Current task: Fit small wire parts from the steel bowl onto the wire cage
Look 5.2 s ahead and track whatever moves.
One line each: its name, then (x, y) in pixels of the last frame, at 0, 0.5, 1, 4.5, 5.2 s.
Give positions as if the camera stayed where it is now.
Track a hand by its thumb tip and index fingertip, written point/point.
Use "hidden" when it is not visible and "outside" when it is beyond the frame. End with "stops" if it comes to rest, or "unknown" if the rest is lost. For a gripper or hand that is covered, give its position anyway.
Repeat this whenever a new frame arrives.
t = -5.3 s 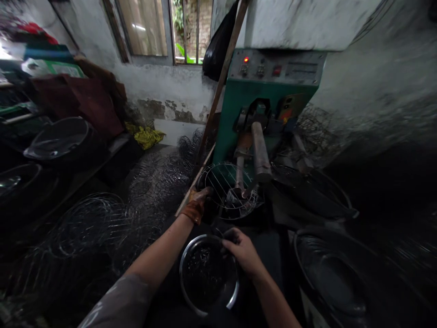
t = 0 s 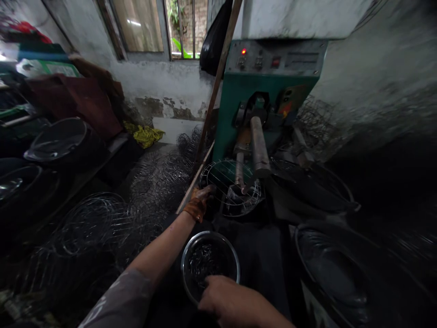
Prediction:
left hand: (215, 187)/(207, 184) (212, 187)/(207, 186) (215, 187)/(208, 186) (213, 184)/(206, 180) (225, 189)/(211, 185)
right hand: (206, 326)/outside outside/(196, 327) (239, 206)/(239, 209) (208, 277)/(201, 270) (240, 204)/(239, 209)

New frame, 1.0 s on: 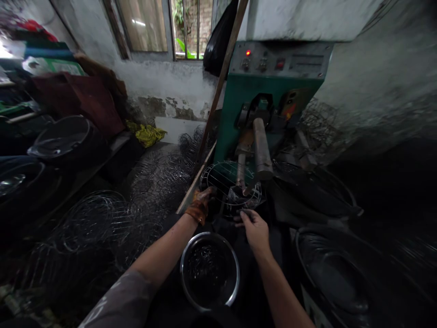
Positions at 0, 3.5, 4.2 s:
left hand: (217, 187)/(209, 187) (214, 185)/(207, 181) (226, 190)/(213, 186)
right hand: (240, 207)/(240, 211) (207, 278)/(200, 271) (241, 205)/(240, 211)

